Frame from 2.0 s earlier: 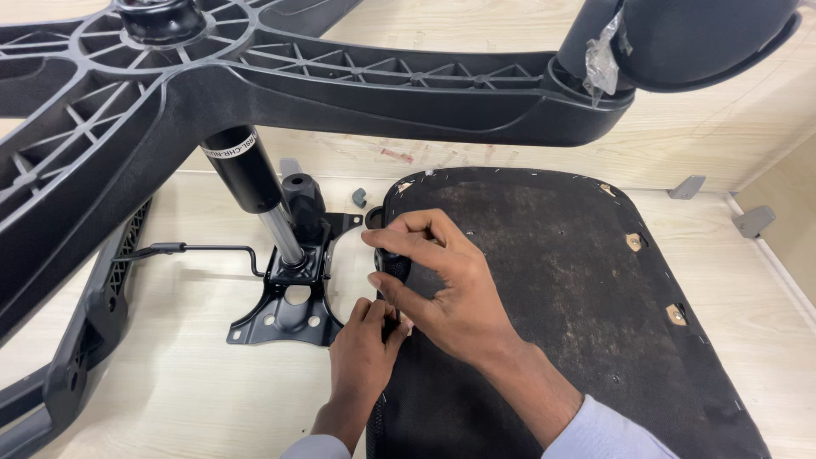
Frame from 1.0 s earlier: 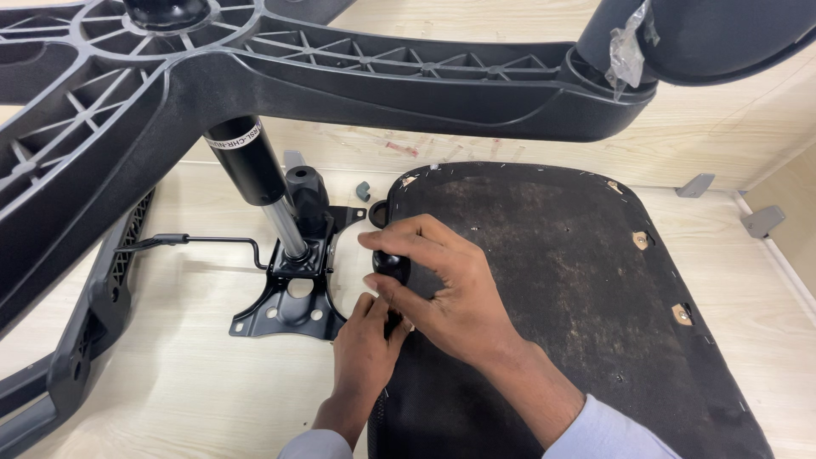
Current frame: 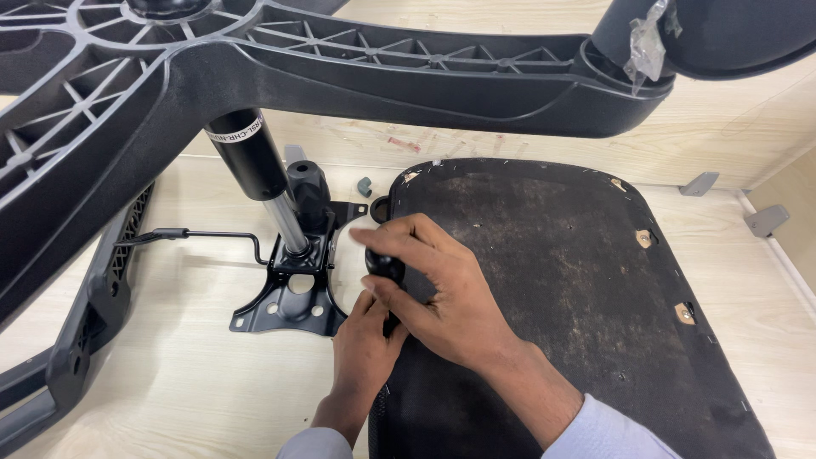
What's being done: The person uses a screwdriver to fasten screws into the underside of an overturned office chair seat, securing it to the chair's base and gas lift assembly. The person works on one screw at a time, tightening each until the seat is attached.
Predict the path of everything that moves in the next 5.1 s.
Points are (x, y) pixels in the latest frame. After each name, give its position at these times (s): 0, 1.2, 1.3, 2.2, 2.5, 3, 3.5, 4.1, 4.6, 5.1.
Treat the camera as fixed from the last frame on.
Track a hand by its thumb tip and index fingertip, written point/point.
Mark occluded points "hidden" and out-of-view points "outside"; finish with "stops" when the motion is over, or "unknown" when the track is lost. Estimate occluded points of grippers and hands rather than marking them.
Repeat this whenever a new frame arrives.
black-handled screwdriver: (385, 265) (394, 266) (398, 266) (403, 254) (401, 259) (405, 258) (399, 258) (403, 254) stops
right hand: (368, 285)/(351, 235) (389, 277)/(356, 243) (384, 275)/(361, 243) (384, 264)/(375, 221) (374, 277)/(368, 233) (377, 273)/(374, 233) (374, 276)/(370, 233) (383, 267)/(375, 229) (385, 269)/(380, 224) (381, 269)/(378, 238)

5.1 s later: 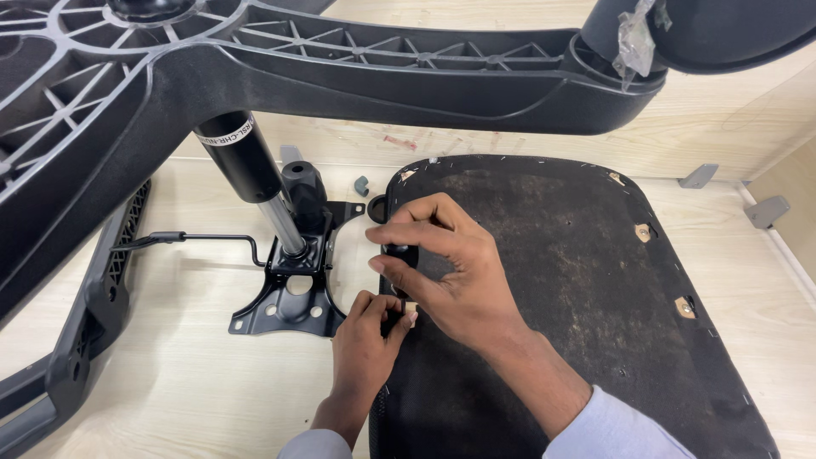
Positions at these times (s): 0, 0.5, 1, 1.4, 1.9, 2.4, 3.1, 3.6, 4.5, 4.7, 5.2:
right hand: (375, 268)/(371, 237) (375, 272)/(369, 236) (382, 264)/(368, 224) (393, 267)/(370, 227) (386, 269)/(365, 231) (385, 271)/(365, 229) (382, 275)/(360, 237) (368, 282)/(363, 242) (386, 278)/(355, 244) (367, 280)/(356, 248) (362, 279)/(348, 247)

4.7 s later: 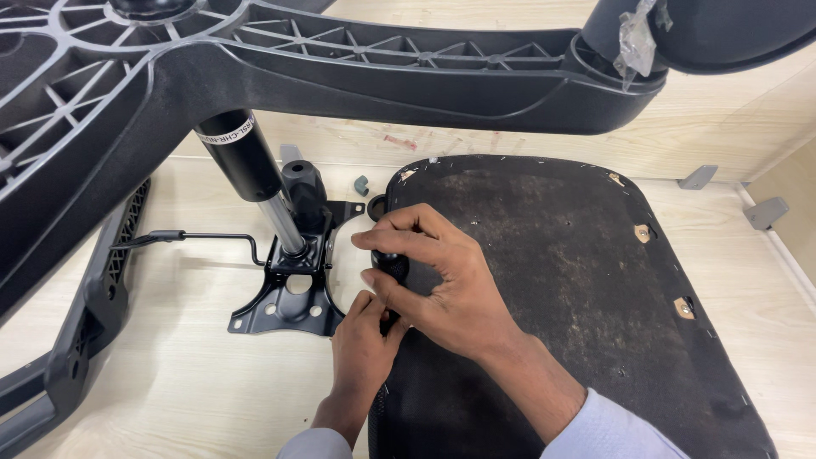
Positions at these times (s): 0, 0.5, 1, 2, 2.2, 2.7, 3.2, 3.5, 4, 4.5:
right hand: (368, 279)/(357, 247) (362, 278)/(349, 246) (381, 276)/(362, 233) (382, 276)/(358, 236) (360, 291)/(356, 250) (366, 282)/(363, 241) (361, 289)/(357, 245) (378, 273)/(363, 229) stops

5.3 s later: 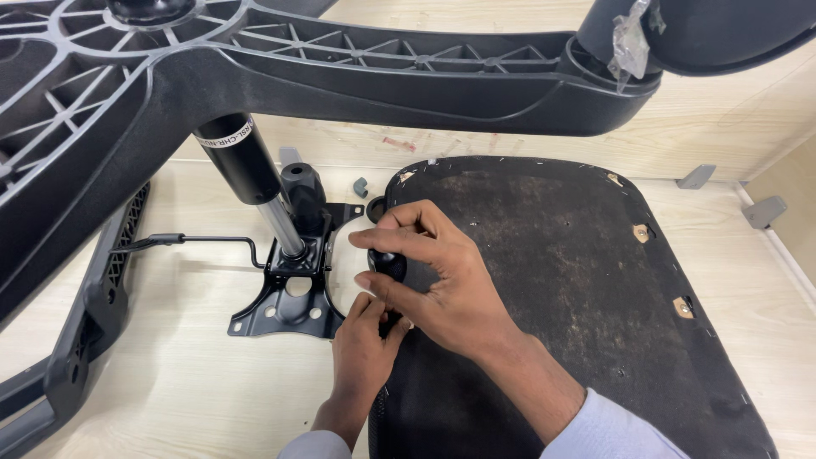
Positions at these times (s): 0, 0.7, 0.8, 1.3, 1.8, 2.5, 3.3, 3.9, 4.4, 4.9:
right hand: (362, 284)/(354, 242) (371, 277)/(362, 236) (378, 268)/(369, 214) (373, 272)/(364, 235) (369, 277)/(359, 238) (375, 279)/(354, 240) (364, 283)/(359, 242) (371, 279)/(361, 232) stops

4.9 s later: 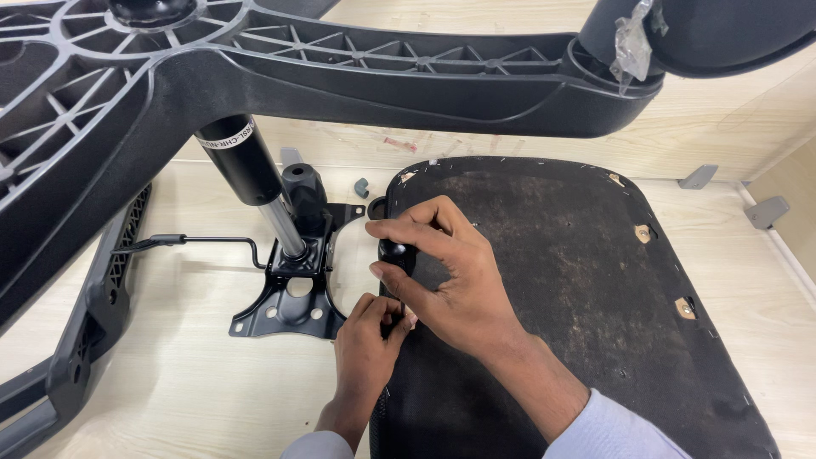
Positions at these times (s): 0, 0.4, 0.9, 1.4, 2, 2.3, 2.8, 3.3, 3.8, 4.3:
right hand: (372, 276)/(367, 236) (380, 271)/(372, 228) (378, 273)/(373, 229) (389, 276)/(372, 230) (384, 278)/(366, 239) (374, 284)/(366, 244) stops

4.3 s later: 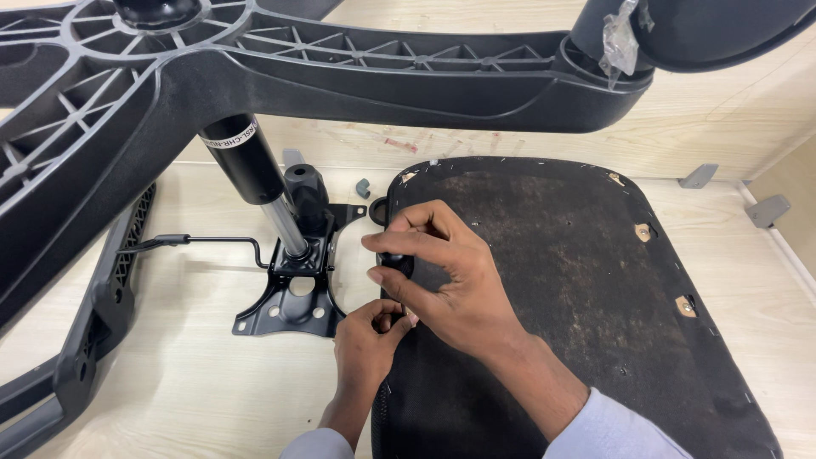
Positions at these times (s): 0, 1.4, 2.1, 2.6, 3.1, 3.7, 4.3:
right hand: (375, 280)/(366, 246) (391, 271)/(370, 237) (377, 275)/(369, 239) (376, 279)/(366, 239) (377, 272)/(366, 233) (378, 267)/(364, 226) (392, 255)/(377, 222)

